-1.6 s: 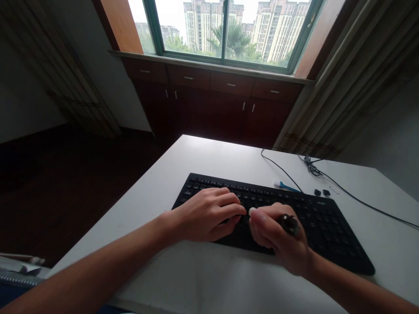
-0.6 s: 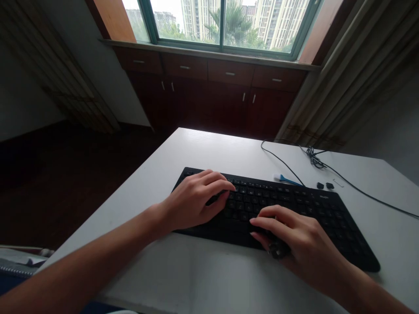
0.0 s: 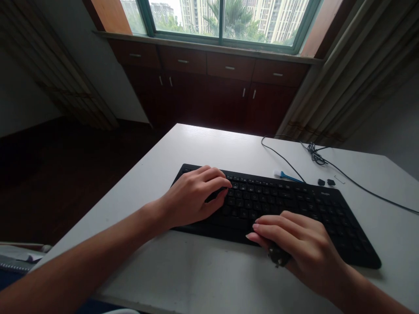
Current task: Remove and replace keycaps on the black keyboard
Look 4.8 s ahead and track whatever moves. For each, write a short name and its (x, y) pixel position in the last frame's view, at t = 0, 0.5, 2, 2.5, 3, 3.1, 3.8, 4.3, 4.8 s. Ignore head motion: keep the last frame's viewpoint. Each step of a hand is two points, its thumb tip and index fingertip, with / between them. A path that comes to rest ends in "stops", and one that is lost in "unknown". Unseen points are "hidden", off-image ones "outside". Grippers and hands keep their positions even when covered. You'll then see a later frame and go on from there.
black wire keycap puller: (276, 252) (278, 251) (281, 249) (279, 247) (308, 207) (305, 212) (274, 233) (274, 240) (270, 225)
left hand: (225, 191)/(233, 188) (226, 193)/(233, 191) (226, 195)/(232, 192) (226, 194)/(232, 192) (227, 194)/(233, 191) (227, 193)/(233, 191) (227, 195)/(232, 193) (227, 196)/(235, 192) (242, 210)/(251, 199)
right hand: (259, 238)/(254, 233) (267, 237)/(256, 233) (271, 236)/(255, 231) (264, 237)/(256, 228) (279, 190)/(301, 234) (261, 198)/(285, 237) (278, 232)/(252, 230) (281, 230)/(252, 231) (267, 214)/(249, 203)

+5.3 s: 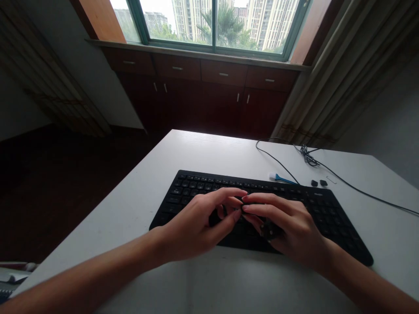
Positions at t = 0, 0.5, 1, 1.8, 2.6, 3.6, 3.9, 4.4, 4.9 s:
black wire keycap puller: (267, 227) (269, 230) (275, 234) (278, 254) (274, 257) (274, 251) (275, 251) (319, 206) (294, 201)
left hand: (238, 216)/(249, 194) (237, 222)/(249, 206) (239, 221)/(249, 204) (233, 218)/(243, 215) (233, 226)/(245, 221) (235, 230)/(247, 222) (234, 230)/(246, 223) (232, 223)/(246, 217) (224, 203)/(235, 199)
right hand: (257, 222)/(245, 212) (265, 221)/(245, 214) (259, 231)/(252, 219) (265, 241)/(254, 236) (259, 238)/(255, 239) (259, 233)/(260, 239) (259, 235)/(256, 235) (297, 195)/(309, 231) (274, 185)/(288, 225)

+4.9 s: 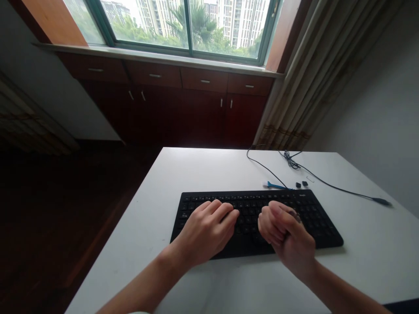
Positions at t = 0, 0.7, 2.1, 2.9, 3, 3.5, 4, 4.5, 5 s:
black wire keycap puller: (291, 217) (290, 233) (274, 214) (271, 207) (273, 203) (282, 194) (269, 219) (283, 216) (289, 207)
left hand: (232, 220)/(241, 215) (234, 222)/(239, 218) (256, 229)/(258, 218) (253, 221)/(253, 212) (241, 204)/(244, 201) (209, 176)/(214, 183) (256, 233)/(258, 210) (246, 218)/(249, 215) (251, 225)/(256, 221)
right hand: (276, 207)/(288, 235) (261, 218)/(278, 249) (268, 205)/(261, 213) (263, 220)/(264, 207) (264, 212)/(266, 201) (279, 186)/(276, 191) (259, 221)/(254, 221) (264, 233)/(257, 227) (268, 205)/(266, 221)

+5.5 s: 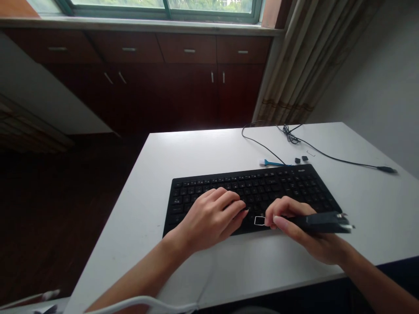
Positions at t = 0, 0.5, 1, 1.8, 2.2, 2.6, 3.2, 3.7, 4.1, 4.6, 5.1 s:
black wire keycap puller: (308, 222) (294, 208) (276, 201) (275, 189) (273, 195) (269, 205) (274, 204) (277, 202) (274, 205) (287, 227) (276, 215)
left hand: (242, 213)/(245, 209) (243, 216)/(246, 213) (244, 215)/(244, 214) (243, 214)/(244, 214) (241, 220)/(241, 216) (239, 226)/(240, 221) stops
right hand: (276, 220)/(273, 227) (279, 217)/(269, 217) (265, 217)/(261, 219) (256, 183)/(262, 217) (252, 196)/(256, 221) (240, 220)/(254, 234) (246, 204)/(253, 233) (253, 201)/(261, 235) (255, 201)/(250, 212) (255, 206)/(269, 240) unknown

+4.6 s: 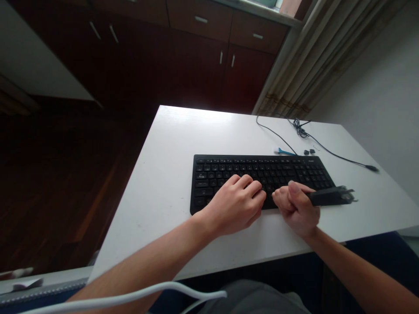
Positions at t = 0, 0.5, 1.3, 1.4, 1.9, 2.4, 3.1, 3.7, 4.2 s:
black wire keycap puller: (319, 198) (309, 188) (294, 175) (302, 170) (319, 192) (300, 177) (298, 174) (293, 165) (299, 163)
left hand: (261, 203)/(260, 199) (262, 202)/(260, 198) (261, 204)/(259, 199) (261, 203)/(260, 199) (262, 202)/(262, 197) (264, 203)/(268, 190) (267, 203)/(268, 189) (269, 206)/(270, 182) (267, 204)/(270, 186)

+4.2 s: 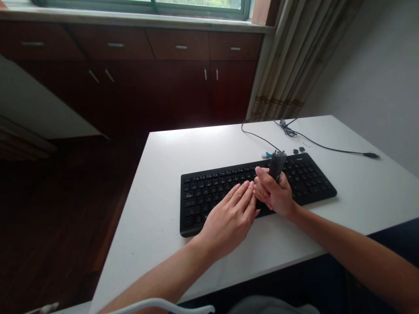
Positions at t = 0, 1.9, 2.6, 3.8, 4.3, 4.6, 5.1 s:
black wire keycap puller: (275, 170) hidden (288, 163) (301, 197) (288, 183) (293, 187) (289, 192)
left hand: (258, 214)/(259, 194) (265, 199)/(260, 193) (222, 214)/(227, 205) (194, 229)/(204, 225) (191, 230)/(203, 223) (191, 231)/(203, 223) (193, 233)/(199, 218)

